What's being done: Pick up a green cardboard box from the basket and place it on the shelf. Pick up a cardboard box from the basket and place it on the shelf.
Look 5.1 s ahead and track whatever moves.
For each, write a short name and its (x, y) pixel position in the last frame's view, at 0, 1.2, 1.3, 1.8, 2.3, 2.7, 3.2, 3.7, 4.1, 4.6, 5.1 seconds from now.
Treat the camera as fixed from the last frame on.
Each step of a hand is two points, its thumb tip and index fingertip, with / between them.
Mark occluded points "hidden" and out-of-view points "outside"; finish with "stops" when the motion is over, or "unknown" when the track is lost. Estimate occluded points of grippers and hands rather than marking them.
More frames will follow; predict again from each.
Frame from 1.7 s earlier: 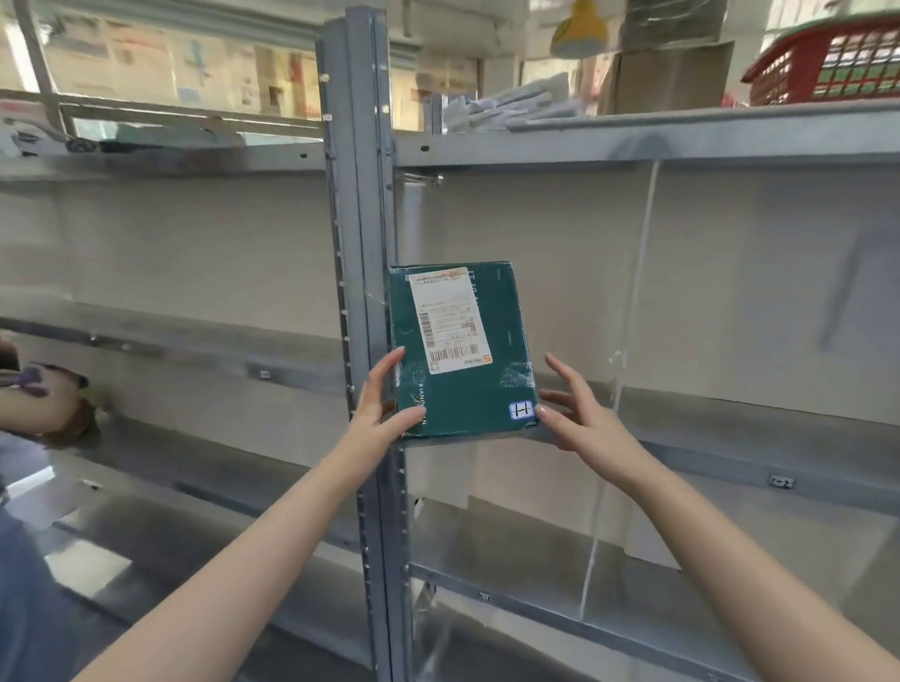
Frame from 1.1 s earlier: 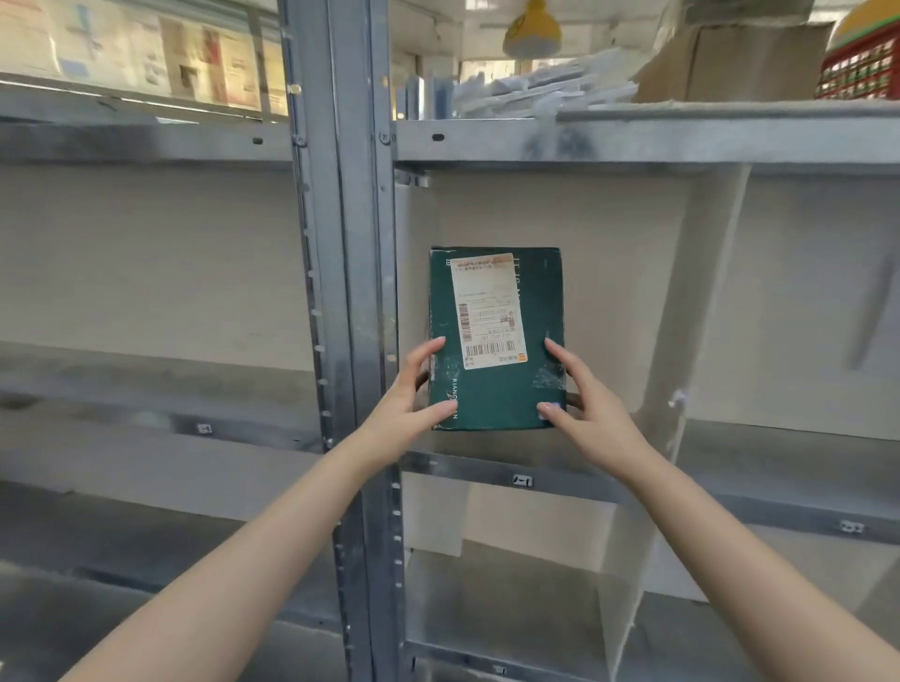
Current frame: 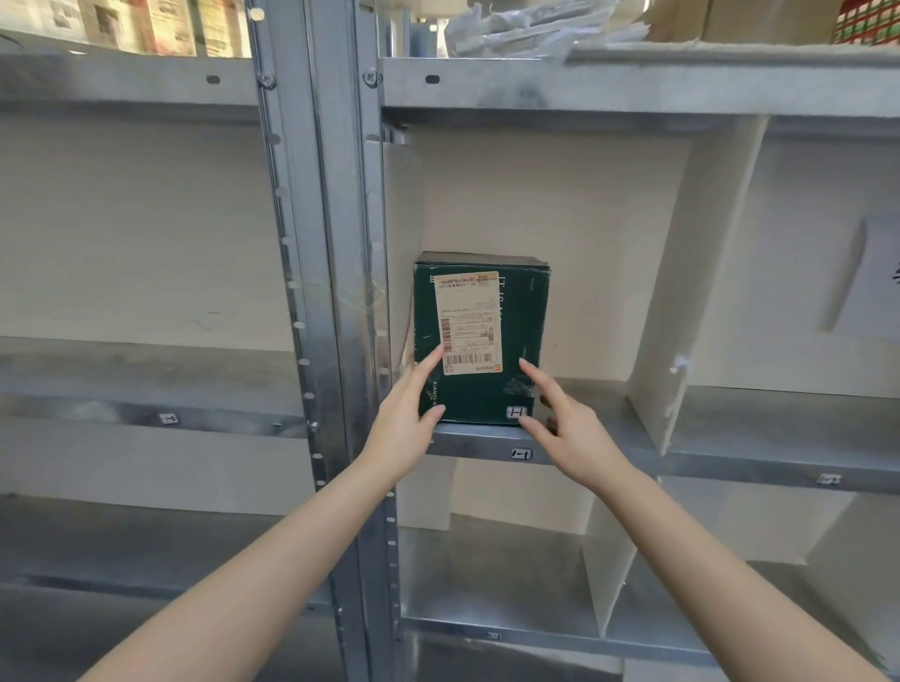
green cardboard box: (480, 340) (547, 360) stops
left hand: (441, 405)/(445, 340) outside outside unknown
right hand: (520, 412)/(522, 355) outside outside unknown

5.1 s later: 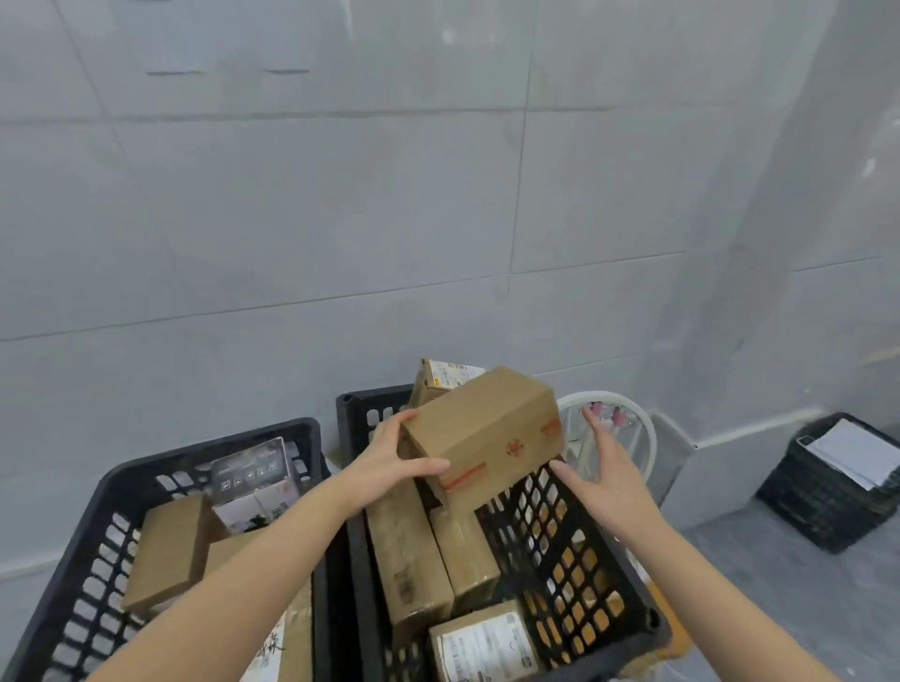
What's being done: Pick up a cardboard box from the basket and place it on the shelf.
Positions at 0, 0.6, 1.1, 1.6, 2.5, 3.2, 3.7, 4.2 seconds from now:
small brown box with white label: (485, 436) (541, 380) (541, 369) (570, 386) (898, 407) outside outside outside
left hand: (452, 462)/(422, 408) (511, 416)/(493, 388) (562, 449)/(505, 353) (582, 437)/(526, 358) (843, 463)/(854, 389) outside outside outside
right hand: (547, 457)/(581, 404) (581, 408)/(594, 369) (579, 401)/(580, 359) (589, 444)/(608, 380) outside outside outside outside

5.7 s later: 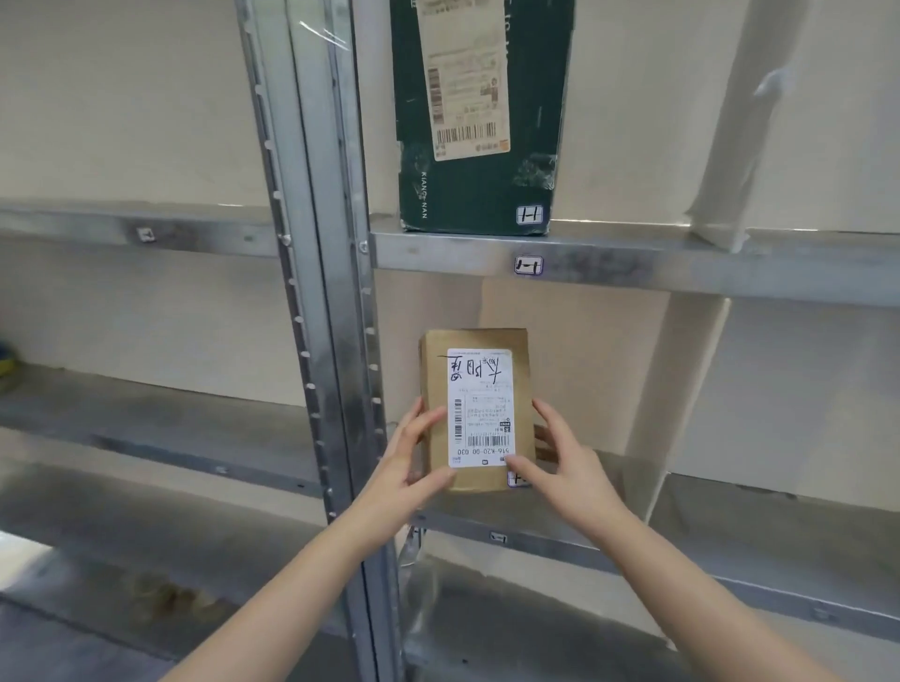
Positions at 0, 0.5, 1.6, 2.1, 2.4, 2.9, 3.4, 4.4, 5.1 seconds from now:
small brown box with white label: (478, 409) (449, 442) (449, 427) stops
left hand: (463, 465)/(449, 405) (420, 497)/(426, 437) (436, 530)/(427, 471) outside/(864, 399) unknown
right hand: (503, 459)/(527, 395) (481, 498)/(492, 435) (487, 523)/(490, 455) outside unknown

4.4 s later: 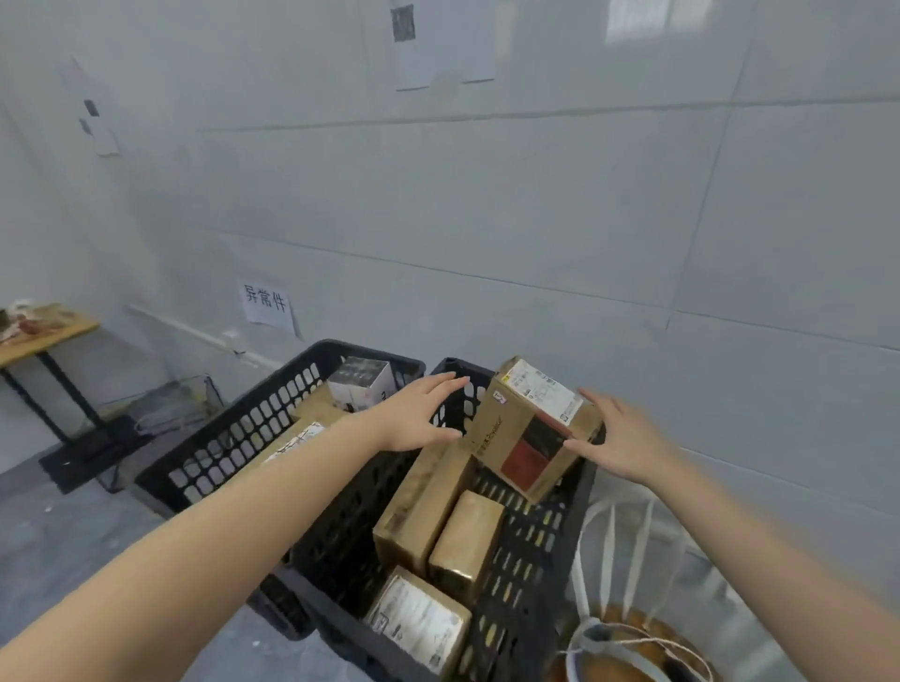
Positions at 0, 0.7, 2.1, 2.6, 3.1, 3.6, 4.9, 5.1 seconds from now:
brown Royalstar box with red and black panel: (532, 427) (521, 422) (494, 384) (523, 378) outside hidden hidden hidden
left hand: (463, 429)/(467, 372) (452, 415)/(462, 375) (458, 347)/(461, 298) (481, 340)/(498, 303) (871, 598)/outside unknown
right hand: (561, 440)/(579, 386) (530, 425)/(561, 372) (536, 328)/(564, 294) (576, 395)/(642, 361) unknown

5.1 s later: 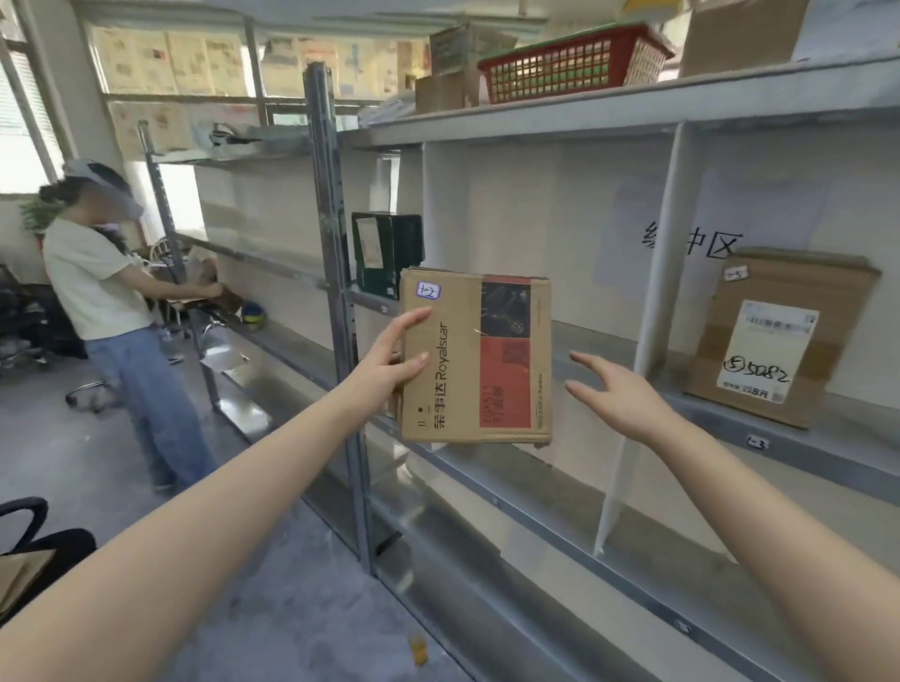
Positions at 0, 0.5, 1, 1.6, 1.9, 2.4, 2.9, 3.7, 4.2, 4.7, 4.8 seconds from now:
brown Royalstar box with red and black panel: (475, 357) (466, 263) (482, 265) (474, 270) (472, 269) (461, 269) hidden hidden hidden hidden hidden
left hand: (428, 356)/(434, 312) (441, 264)/(447, 233) (465, 272)/(472, 245) (454, 282)/(465, 255) (453, 284)/(464, 256) (486, 339)/(510, 324) (825, 613)/outside unknown
right hand: (564, 378)/(570, 348) (517, 293)/(541, 266) (523, 296)/(552, 251) (512, 305)/(517, 269) (512, 306)/(521, 273) (538, 363)/(566, 345) outside unknown

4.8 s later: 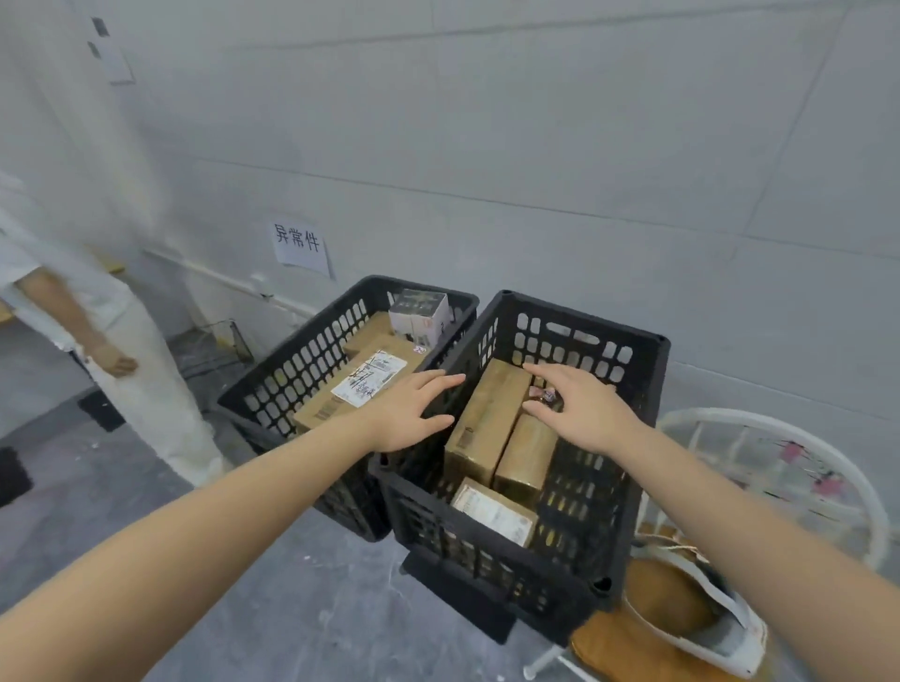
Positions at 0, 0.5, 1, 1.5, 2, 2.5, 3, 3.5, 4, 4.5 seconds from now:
long brown box with red Chinese print: (488, 419) (488, 419) (488, 419) (490, 408) (503, 391) (528, 280) (515, 268) (517, 255) (520, 263) (522, 266)
left hand: (452, 414)/(461, 372) (475, 433)/(493, 397) (493, 450)/(503, 417) (501, 462)/(500, 417) (506, 417)/(521, 378) (498, 307)/(501, 262) (499, 323)/(493, 262) (493, 315)/(497, 258) (508, 300)/(504, 242) (524, 305)/(511, 239)
right hand: (524, 399)/(526, 360) (530, 433)/(547, 402) (514, 439)/(530, 409) (507, 454)/(518, 423) (537, 418)/(542, 387) (553, 331)/(574, 294) (536, 313)/(558, 270) (535, 292)/(561, 262) (535, 288)/(563, 252) (519, 289)/(549, 249)

